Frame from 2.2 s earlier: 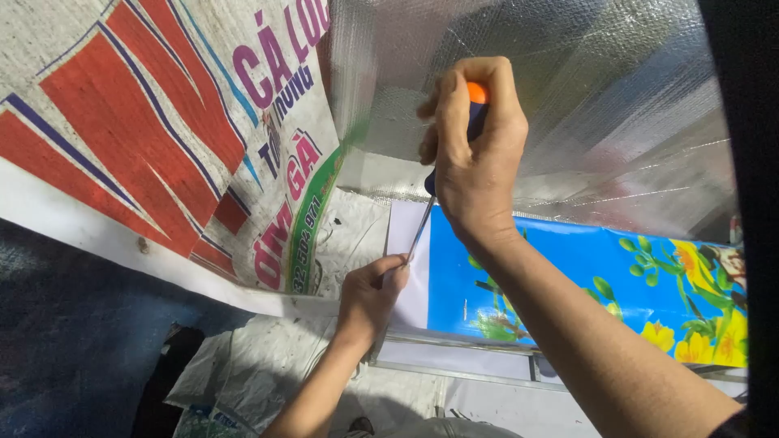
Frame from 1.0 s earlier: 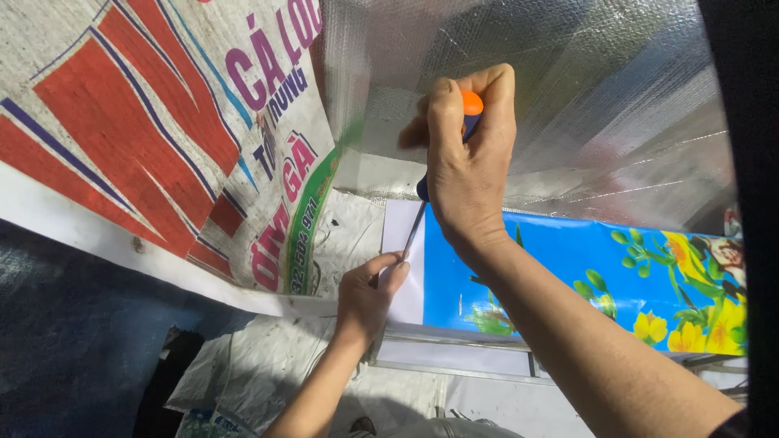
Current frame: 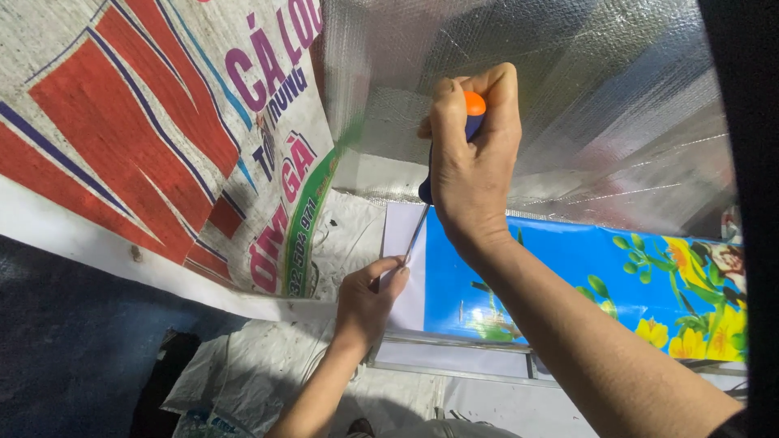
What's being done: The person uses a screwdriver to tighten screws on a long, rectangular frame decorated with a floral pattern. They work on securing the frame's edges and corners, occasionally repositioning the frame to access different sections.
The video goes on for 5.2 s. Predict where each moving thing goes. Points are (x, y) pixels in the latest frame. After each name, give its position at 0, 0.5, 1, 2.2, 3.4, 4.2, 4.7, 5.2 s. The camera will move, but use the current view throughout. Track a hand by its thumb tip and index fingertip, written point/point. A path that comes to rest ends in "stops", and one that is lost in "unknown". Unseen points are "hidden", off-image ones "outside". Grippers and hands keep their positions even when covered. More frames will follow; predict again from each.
blue and orange screwdriver: (428, 186) (429, 179) (426, 182) (425, 182) (438, 178) (433, 177) (431, 179) (439, 169)
left hand: (405, 276)/(408, 263) (405, 275)/(407, 262) (403, 275)/(405, 261) (403, 277)/(405, 264) (404, 275)/(408, 264) (398, 275)/(400, 260) (378, 257)/(387, 239) (440, 175)/(447, 174)
right hand: (446, 88)/(457, 103) (474, 79)/(433, 102) (431, 90)/(447, 102) (425, 94)/(443, 107) (461, 80)/(441, 111) (481, 81)/(449, 89) (471, 85)/(430, 90) (481, 85)/(444, 94)

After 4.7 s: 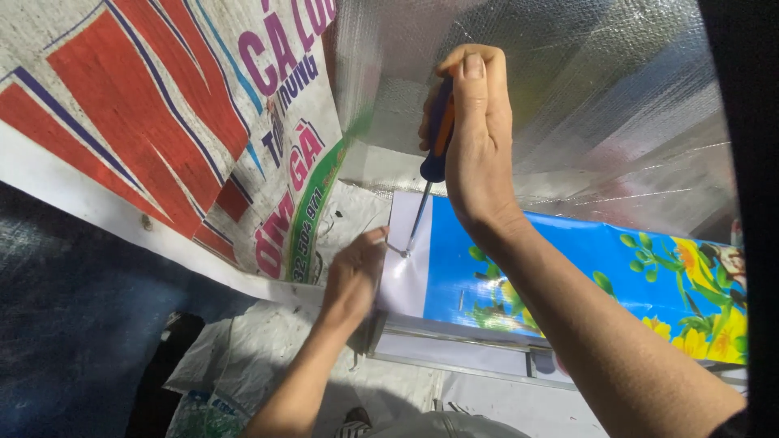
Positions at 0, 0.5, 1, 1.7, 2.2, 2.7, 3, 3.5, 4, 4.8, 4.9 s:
blue and orange screwdriver: (435, 163) (443, 155) (436, 165) (437, 157) (437, 158) (437, 159) (438, 158) (422, 152) (427, 164) (433, 166) (436, 167)
left hand: (380, 246)/(391, 229) (445, 163)/(452, 163) (461, 168)/(460, 187) (461, 169)/(460, 163) (470, 170)/(463, 181) (461, 174)/(446, 195) (466, 157)/(447, 90) (444, 153)/(439, 101) (449, 170)/(439, 159) (449, 192)/(427, 182) (448, 190)/(432, 185)
right hand: (477, 67)/(437, 74) (487, 68)/(450, 78) (444, 75)/(420, 81) (466, 44)/(435, 83) (440, 48)/(424, 100) (443, 51)/(438, 105) (440, 55)/(446, 107) (427, 120)/(404, 57) (405, 128)/(450, 93) (410, 134)/(434, 111) (428, 126)/(422, 71)

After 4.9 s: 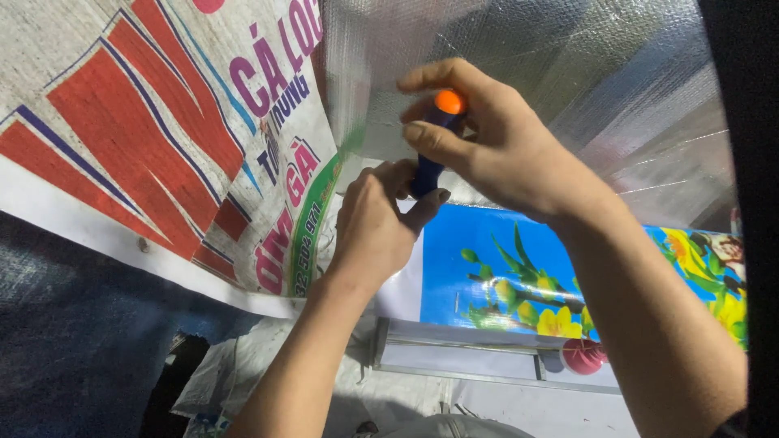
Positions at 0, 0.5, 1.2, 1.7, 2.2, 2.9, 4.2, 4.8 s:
left hand: (440, 197)/(425, 194) (405, 257)/(399, 245) (404, 261)/(399, 259) (401, 259)/(397, 265) (406, 258)/(398, 263) (408, 258)/(401, 266) (408, 256)/(400, 262) (405, 257)/(400, 258)
right hand: (413, 139)/(404, 87) (410, 126)/(430, 122) (400, 134)/(449, 124) (415, 133)/(408, 98) (406, 138)/(420, 122) (404, 148)/(427, 146) (417, 151)/(438, 144) (407, 137)/(450, 124)

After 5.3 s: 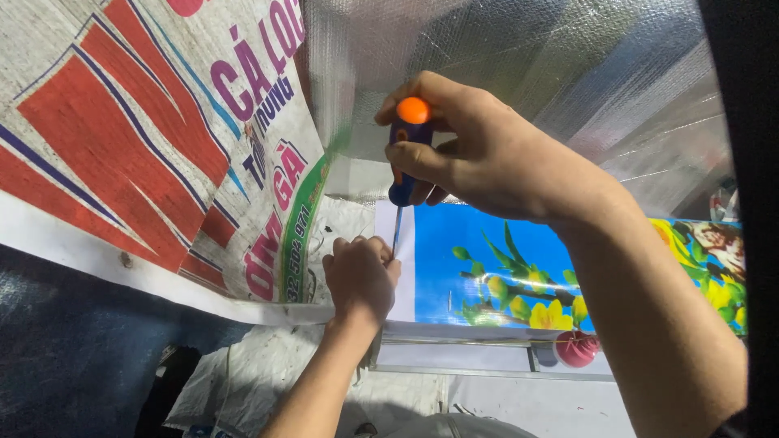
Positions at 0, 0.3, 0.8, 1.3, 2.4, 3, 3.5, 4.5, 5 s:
blue and orange screwdriver: (403, 184) (414, 180) (404, 180) (410, 182) (411, 182) (408, 178) (419, 178) (404, 183) (401, 184)
left hand: (394, 261)/(387, 264) (400, 264)/(388, 269) (393, 261)/(387, 266) (391, 265)/(388, 271) (393, 265)/(389, 262) (397, 262)/(387, 266) (393, 265)/(387, 261) (361, 255)/(364, 259) (375, 268)/(368, 263)
right hand: (395, 160)/(385, 123) (388, 136)/(435, 108) (393, 151)/(412, 109) (403, 154)/(417, 127) (390, 147)/(425, 122) (390, 149)/(427, 105) (392, 137)/(439, 112) (382, 162)/(397, 121) (382, 148)/(390, 121)

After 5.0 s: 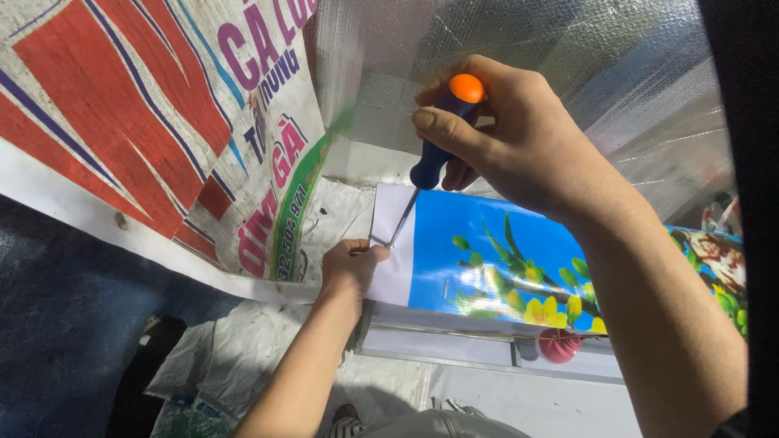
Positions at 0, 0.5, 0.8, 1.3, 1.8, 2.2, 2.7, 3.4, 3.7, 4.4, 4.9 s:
left hand: (384, 254)/(376, 249) (388, 249)/(380, 245) (387, 250)/(379, 245) (386, 247)/(382, 247) (386, 246)/(382, 245) (387, 247)/(377, 241) (394, 251)/(394, 243) stops
right hand: (417, 127)/(426, 101) (428, 123)/(441, 80) (421, 127)/(450, 98) (415, 128)/(447, 127) (436, 123)/(469, 103) (443, 149)/(439, 119) (445, 152)/(445, 108) (421, 125)/(463, 102) (427, 138)/(431, 73) (424, 146)/(436, 131) (415, 135)/(437, 124)

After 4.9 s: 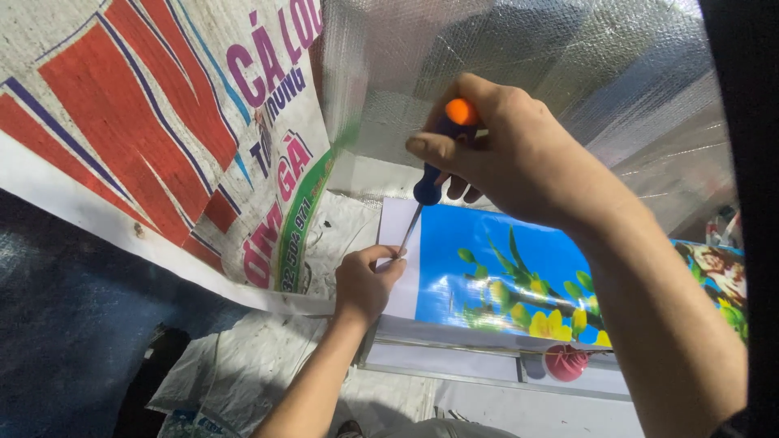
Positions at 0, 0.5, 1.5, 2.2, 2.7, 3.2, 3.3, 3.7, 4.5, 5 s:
right hand: (416, 151)/(438, 141) (422, 150)/(457, 127) (429, 155)/(456, 148) (430, 161)/(448, 145) (435, 151)/(440, 129) (434, 158)/(430, 115) (421, 162)/(440, 134) (429, 153)/(428, 110) (407, 141)/(449, 128) (410, 132)/(450, 122)

